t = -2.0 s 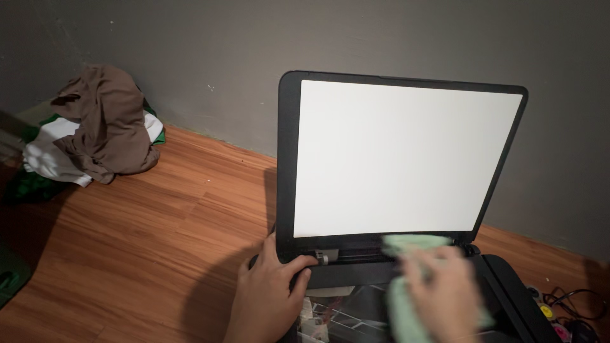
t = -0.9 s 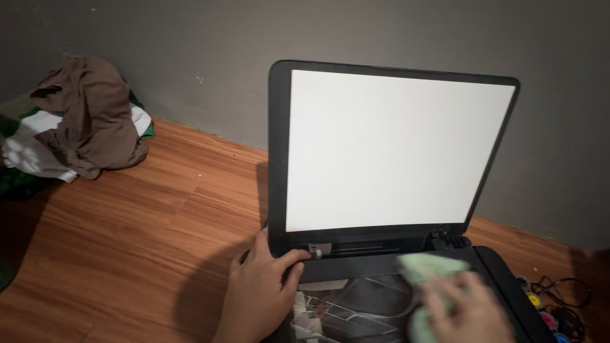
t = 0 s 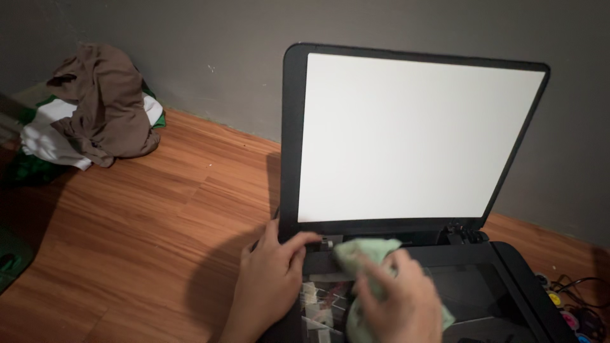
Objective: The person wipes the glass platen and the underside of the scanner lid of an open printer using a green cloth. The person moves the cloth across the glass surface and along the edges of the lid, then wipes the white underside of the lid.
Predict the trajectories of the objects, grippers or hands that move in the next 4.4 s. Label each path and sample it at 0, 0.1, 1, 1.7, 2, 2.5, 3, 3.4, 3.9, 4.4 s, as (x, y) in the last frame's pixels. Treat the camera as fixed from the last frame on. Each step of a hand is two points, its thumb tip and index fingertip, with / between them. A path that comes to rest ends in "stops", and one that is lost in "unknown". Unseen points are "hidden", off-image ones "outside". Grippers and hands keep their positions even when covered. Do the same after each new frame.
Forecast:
light green cloth: (379, 286) (381, 285) (332, 308) (429, 288) (441, 279) (388, 277) (428, 277) (375, 280) (458, 279) (451, 276)
left hand: (302, 248)/(317, 240) (300, 244)/(317, 235) (295, 240)/(303, 231) (300, 242)/(308, 233) (304, 245)/(315, 233) (305, 252)/(311, 230) (306, 257)/(317, 248) (306, 255)/(318, 246) (307, 257)/(317, 247) (308, 255)/(314, 241)
right hand: (357, 280)/(354, 260) (362, 279)/(360, 258) (303, 321)/(298, 296) (413, 275)/(421, 268) (416, 249)/(427, 245) (371, 255)/(372, 245) (411, 245)/(422, 244) (349, 248)/(354, 240) (436, 265)/(440, 261) (437, 262)/(442, 257)

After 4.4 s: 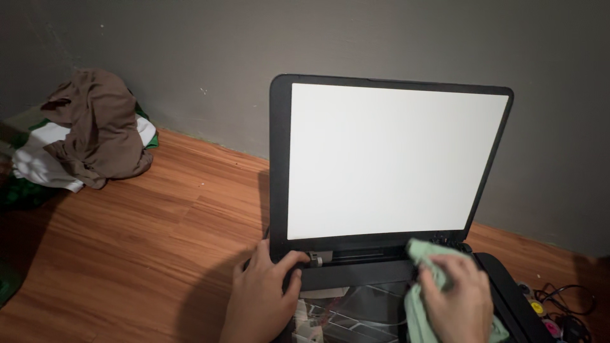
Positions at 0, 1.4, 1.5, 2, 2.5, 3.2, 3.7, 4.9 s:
light green cloth: (438, 288) (393, 284) (364, 285) (418, 286) (380, 289) (427, 289) (460, 293) (477, 298)
right hand: (424, 274)/(429, 269) (370, 255)/(370, 246) (335, 258)/(335, 249) (404, 250)/(406, 241) (361, 254)/(364, 246) (410, 267)/(411, 259) (437, 277)/(438, 260) (433, 257)/(433, 251)

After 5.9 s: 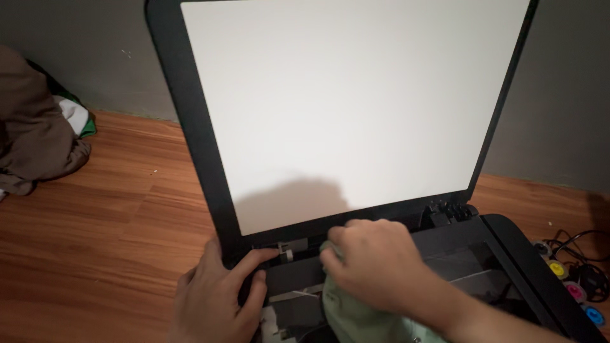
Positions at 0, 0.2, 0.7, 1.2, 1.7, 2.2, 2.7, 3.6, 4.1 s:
light green cloth: (360, 307) (401, 305) (405, 300) (417, 282) (410, 285) (443, 260) (384, 275) (446, 282) (444, 284)
right hand: (330, 249)/(345, 256) (362, 240)/(372, 243) (354, 233)/(367, 234) (388, 248)/(385, 224) (376, 243)/(385, 234) (426, 267)/(428, 247) (375, 288)/(364, 262) (384, 258)/(405, 246) (377, 261)/(398, 245)

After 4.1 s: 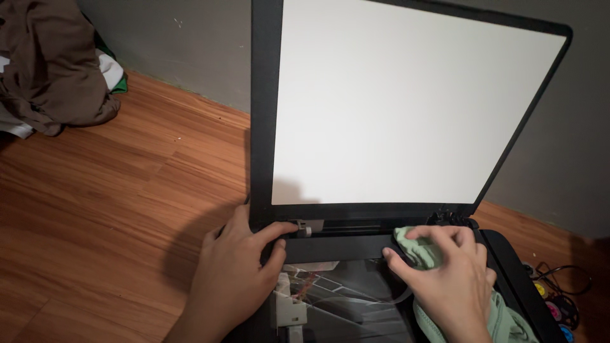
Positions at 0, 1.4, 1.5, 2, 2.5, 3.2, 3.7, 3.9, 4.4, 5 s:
light green cloth: (450, 288) (426, 278) (418, 275) (423, 274) (354, 269) (341, 272) (330, 271) (336, 278) (338, 279) (330, 269)
left hand: (278, 248)/(289, 229) (280, 246)/(300, 230) (284, 241)/(304, 230) (274, 235)/(275, 211) (239, 214)/(245, 200) (237, 224)/(238, 206) (228, 227)/(235, 209) (228, 227)/(235, 214) (224, 226)/(234, 215) (221, 222)/(232, 211)
right hand: (388, 256)/(410, 246) (381, 246)/(382, 235) (366, 236)/(366, 226) (388, 234)/(393, 230) (281, 238)/(291, 231) (278, 239)/(280, 225) (269, 245)/(274, 237) (269, 245)/(273, 240) (266, 245)/(264, 236) (270, 238)/(270, 232)

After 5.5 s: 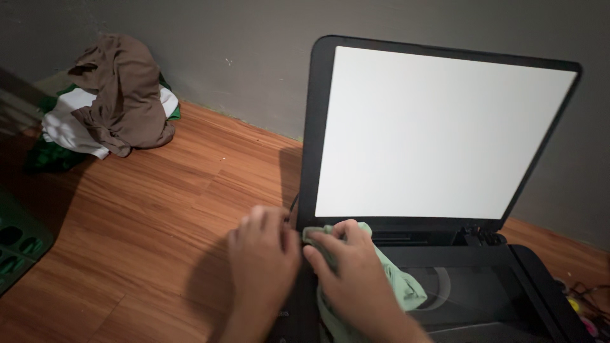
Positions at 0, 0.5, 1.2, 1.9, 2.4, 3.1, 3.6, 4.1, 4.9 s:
light green cloth: (372, 278) (370, 282) (479, 276) (494, 279) (486, 289) (454, 287) (388, 282) (478, 299) (378, 277)
left hand: (287, 227)/(283, 219) (361, 272)/(328, 256) (513, 282)/(492, 238) (516, 263)/(513, 231) (520, 280)/(500, 251) (482, 283)/(469, 249) (402, 262)/(392, 239) (509, 300)/(493, 269) (322, 215)/(304, 182)
right hand: (309, 253)/(309, 235) (539, 265)/(555, 260) (548, 264)/(548, 250) (547, 271)/(547, 257) (547, 272)/(547, 256) (541, 277)/(538, 257) (544, 278)/(543, 260) (544, 276)/(542, 257) (359, 269)/(369, 240)

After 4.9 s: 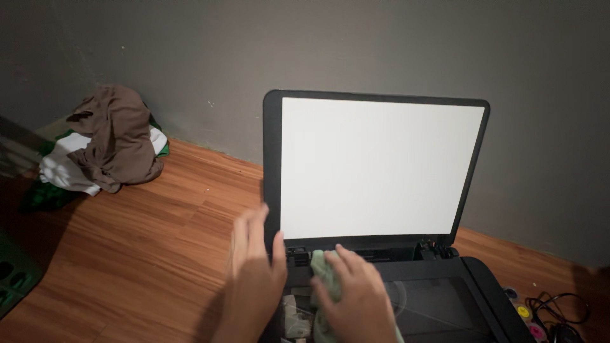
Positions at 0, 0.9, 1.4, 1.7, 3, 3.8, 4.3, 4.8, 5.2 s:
light green cloth: (338, 291) (586, 260) (557, 262) (432, 217) (318, 238) (308, 169) (326, 244) (407, 241) (351, 240)
black scanner lid with white underside: (374, 170) (410, 230) (379, 176) (370, 170) (376, 169) stops
left hand: (276, 236)/(261, 208) (255, 254)/(263, 250) (265, 209)/(272, 205) (266, 199)/(275, 190) (263, 247)/(268, 234) stops
right hand: (320, 284)/(331, 257) (462, 246)/(467, 233) (525, 237)/(546, 232) (446, 208)/(469, 191) (291, 262)/(267, 249) (287, 175)/(270, 147) (308, 271)/(283, 256) (388, 268)/(372, 250) (333, 263)/(319, 251)

